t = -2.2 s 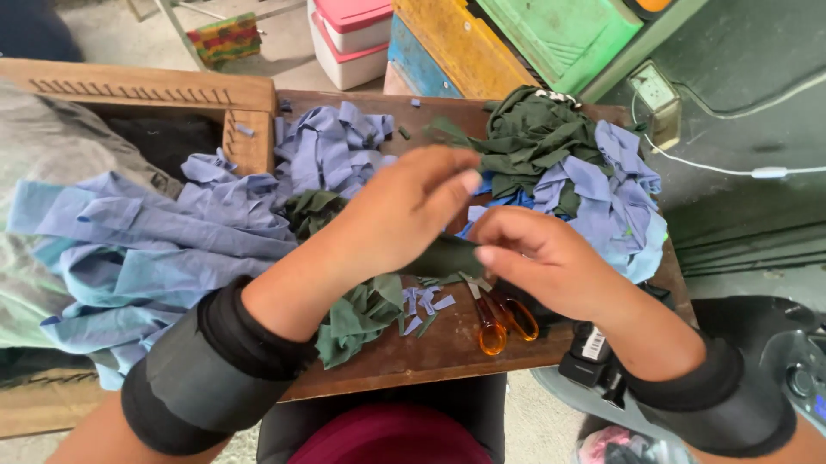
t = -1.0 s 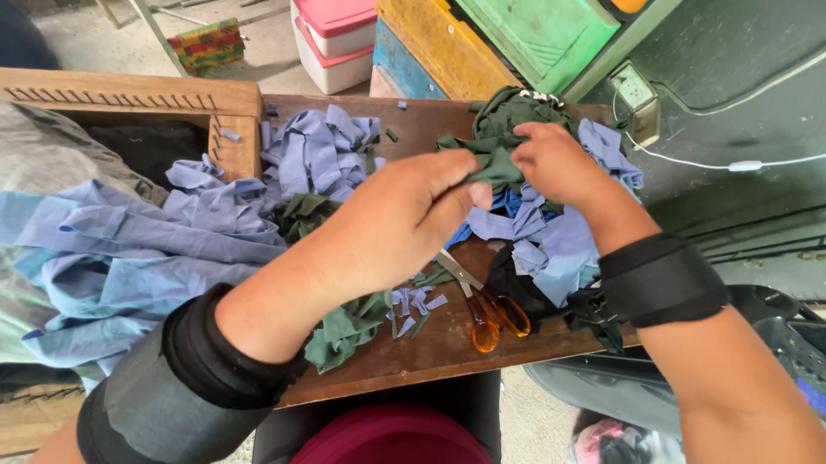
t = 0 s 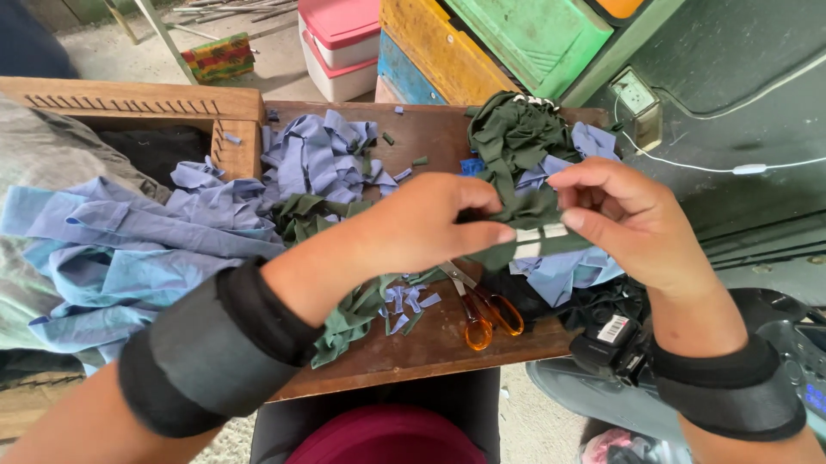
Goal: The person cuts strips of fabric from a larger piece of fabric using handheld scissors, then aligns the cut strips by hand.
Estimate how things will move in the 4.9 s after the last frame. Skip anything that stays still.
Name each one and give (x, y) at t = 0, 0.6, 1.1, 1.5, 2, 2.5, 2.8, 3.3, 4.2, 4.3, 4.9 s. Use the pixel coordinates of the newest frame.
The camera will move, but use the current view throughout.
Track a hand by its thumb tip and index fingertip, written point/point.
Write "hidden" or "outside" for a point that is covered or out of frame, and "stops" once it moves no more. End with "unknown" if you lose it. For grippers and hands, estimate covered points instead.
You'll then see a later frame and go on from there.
dark green fabric strip: (488, 245) (431, 221) (473, 240) (487, 267) (483, 293) (490, 243) (494, 247) (486, 248) (499, 255) (496, 255) (471, 274)
dark green fabric strip: (536, 226) (535, 204) (493, 213) (483, 246) (492, 274) (499, 234) (506, 237) (503, 242) (511, 246) (508, 246) (479, 265)
left hand: (507, 241)/(491, 229) (437, 207)/(445, 204) (462, 307)/(495, 228) (466, 272)/(463, 268) (483, 271)/(489, 255) (485, 272)/(482, 239) (494, 271)/(486, 250) (489, 278)/(472, 262) (487, 277)/(483, 262) (487, 279)/(478, 268) (472, 298)/(496, 263)
right hand: (568, 221)/(558, 188) (605, 192)/(600, 175) (507, 247)/(491, 234) (506, 268)/(498, 254) (494, 288)/(483, 259) (509, 255)/(509, 243) (513, 253)/(515, 237) (519, 252)/(522, 236) (524, 250)/(539, 209) (523, 250)/(534, 210) (497, 272)/(494, 252)

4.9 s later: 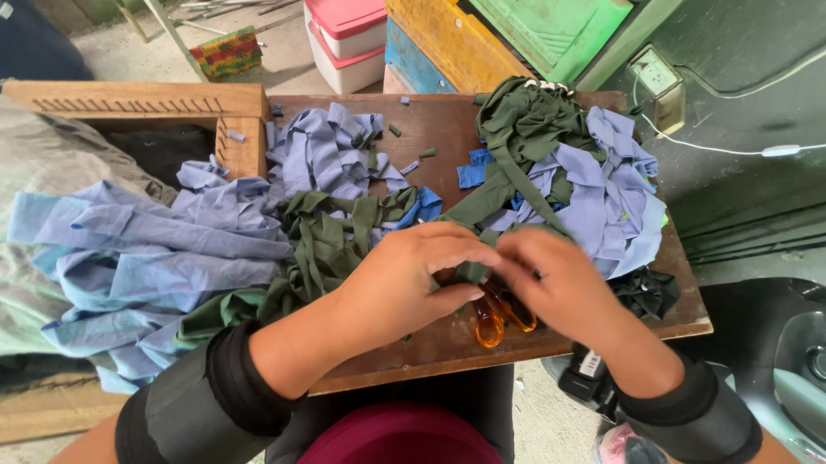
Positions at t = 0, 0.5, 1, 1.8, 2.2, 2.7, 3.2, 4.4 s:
scissors with orange handles: (492, 304) (495, 302) (522, 311) (515, 299) (506, 300) stops
dark green fabric strip: (472, 271) (464, 245) (425, 225) (430, 231) (430, 230) (437, 231) (439, 231) (443, 235)
dark green fabric strip: (480, 263) (473, 235) (446, 221) (440, 220) (437, 219) (444, 221) (446, 221) (453, 232)
left hand: (473, 297)/(497, 261) (462, 271)/(481, 220) (420, 253)/(415, 192) (441, 261)/(435, 194) (443, 262)/(434, 190) (448, 263)/(436, 188) (450, 263)/(437, 187) (453, 262)/(451, 252)
right hand: (501, 267)/(497, 246) (500, 335)/(510, 296) (553, 362)/(531, 303) (550, 367)/(519, 295) (537, 364)/(510, 295) (538, 352)/(512, 301) (540, 351)/(512, 304) (520, 370)/(511, 298)

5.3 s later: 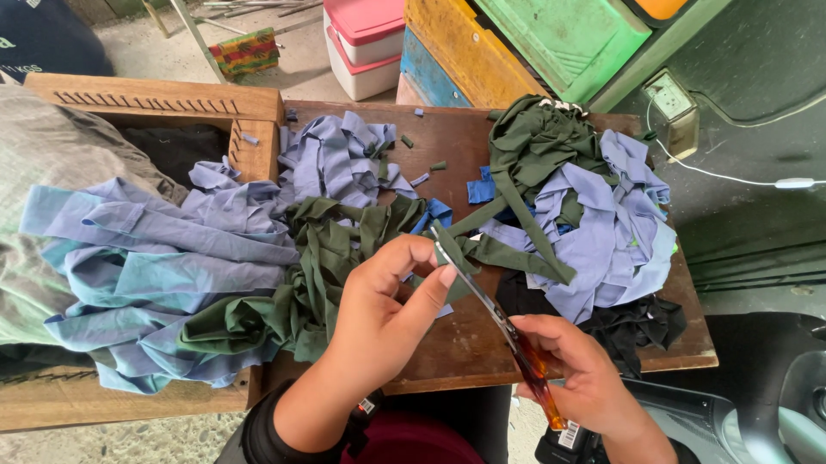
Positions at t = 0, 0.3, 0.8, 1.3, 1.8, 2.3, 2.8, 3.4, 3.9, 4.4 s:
scissors with orange handles: (508, 333) (508, 333) (514, 335) (518, 352) (523, 354) (517, 341) (519, 329) (518, 290) (500, 313) (499, 372)
dark green fabric strip: (448, 262) (448, 262) (455, 266) (450, 264) (467, 284) (479, 289) (483, 286) (461, 229) (467, 226) (466, 259)
dark green fabric strip: (457, 258) (457, 258) (464, 263) (456, 257) (469, 277) (481, 281) (485, 278) (470, 226) (475, 219) (469, 238)
left hand: (450, 277)/(444, 274) (450, 278)/(443, 277) (456, 280)/(446, 263) (462, 304)/(468, 208) (467, 310)/(483, 236) (481, 318)/(500, 253) (476, 305)/(493, 274) (468, 249)/(469, 234) (463, 235)/(467, 227) (454, 214)/(469, 198)
right hand: (519, 392)/(517, 323) (517, 394)/(515, 323) (535, 399)/(521, 331) (545, 419)/(523, 346) (570, 419)/(531, 341) (569, 417)/(524, 339) (568, 404)/(535, 334) (530, 326)/(524, 293) (502, 309)/(501, 282) (449, 286)/(435, 290)

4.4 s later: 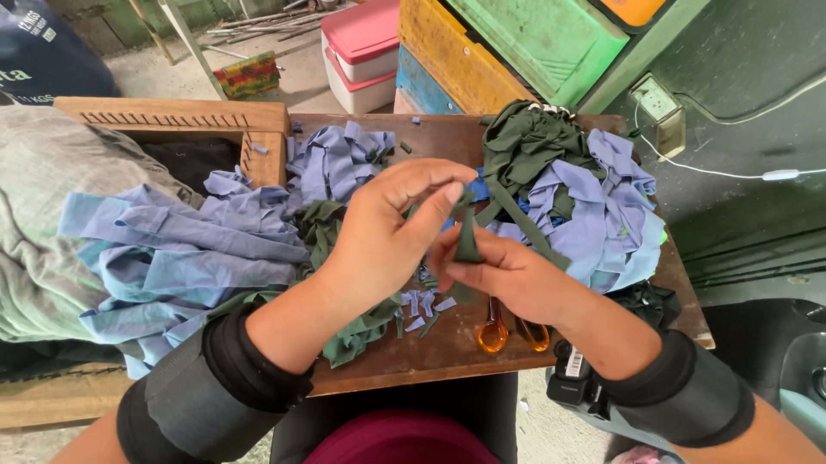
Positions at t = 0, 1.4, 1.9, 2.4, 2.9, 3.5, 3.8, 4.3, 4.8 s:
dark green fabric strip: (465, 238) (469, 281) (474, 280) (510, 264) (494, 283) (479, 257) (474, 257) (492, 263) (495, 252)
dark green fabric strip: (466, 219) (501, 263) (507, 264) (523, 266) (504, 283) (490, 252) (490, 252) (503, 259) (507, 247)
left hand: (451, 192)/(464, 179) (481, 275)/(489, 244) (478, 276)/(487, 263) (475, 298)/(481, 286) (468, 279)/(476, 258) (470, 252)/(476, 240) (476, 241)/(472, 233) (466, 287)/(483, 276) (488, 300)/(497, 286)
right hand: (451, 269)/(438, 274) (490, 281)/(477, 284) (527, 266)/(527, 258) (525, 243)/(527, 252) (506, 252)/(502, 242) (488, 264)/(500, 243) (488, 277)/(497, 263) (520, 269)/(512, 282) (499, 282)/(492, 263)

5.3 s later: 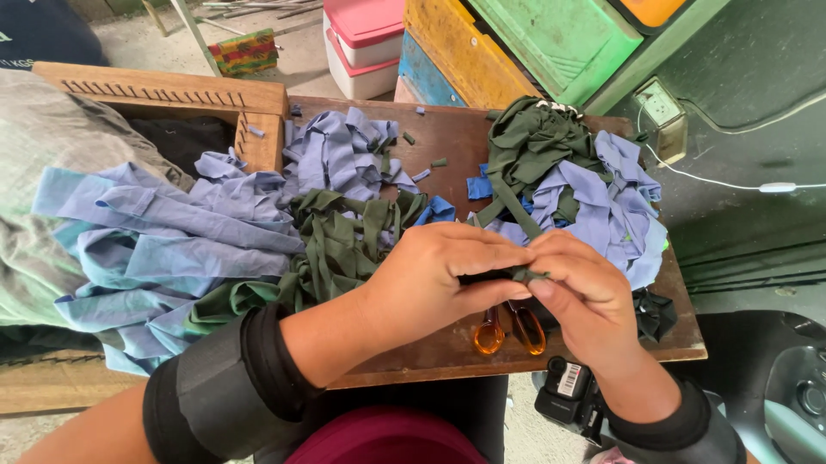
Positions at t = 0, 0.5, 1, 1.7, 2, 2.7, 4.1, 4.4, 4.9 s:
dark green fabric strip: (508, 273) (517, 278) (520, 276) (508, 253) (505, 281) (513, 282) (507, 263) (512, 269) (515, 271)
dark green fabric strip: (527, 273) (543, 279) (540, 269) hidden hidden (536, 284) (522, 265) (520, 270) (525, 274)
left hand: (520, 294)/(524, 257) (530, 294)/(519, 278) (519, 293)/(522, 275) (492, 289)/(521, 256) (492, 287)/(500, 261) (501, 288)/(506, 269) (514, 279)/(509, 251) (512, 278)/(505, 257) (496, 294)/(486, 277)
right hand: (527, 288)/(526, 277) (539, 286)/(534, 285) (542, 276)/(542, 283) (524, 273)/(504, 263) (516, 274)/(496, 272) (525, 290)/(529, 276) (538, 270)/(528, 267) (533, 266)/(522, 268) (545, 275)/(543, 279)

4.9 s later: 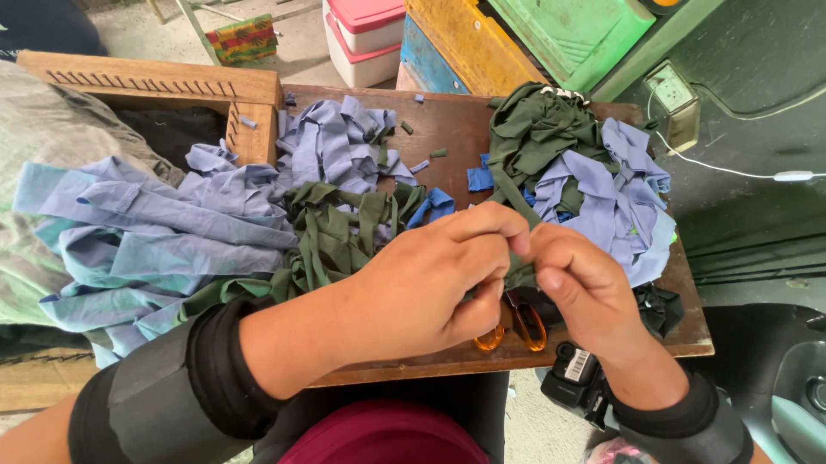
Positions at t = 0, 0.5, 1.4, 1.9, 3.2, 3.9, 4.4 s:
scissors with orange handles: (511, 313) (511, 313) (511, 313) (511, 313) (552, 287) (542, 292) (521, 306)
dark green fabric strip: (515, 273) (492, 298) (467, 344) (469, 326) (446, 242) (444, 254) (444, 281)
dark green fabric strip: (525, 276) (503, 282) (507, 341) (507, 332) (466, 243) (462, 245) (455, 241)
left hand: (494, 298)/(484, 281) (481, 286)/(474, 267) (434, 365)/(395, 346) (477, 360)/(469, 303) (442, 250)/(446, 249) (448, 269)/(451, 260) (450, 313)/(464, 300)
right hand: (547, 277)/(545, 281) (479, 361)/(498, 344) (514, 357)/(530, 334) (514, 345)/(524, 320) (574, 353)/(572, 287) (573, 371)/(568, 289) (564, 377)/(548, 297)

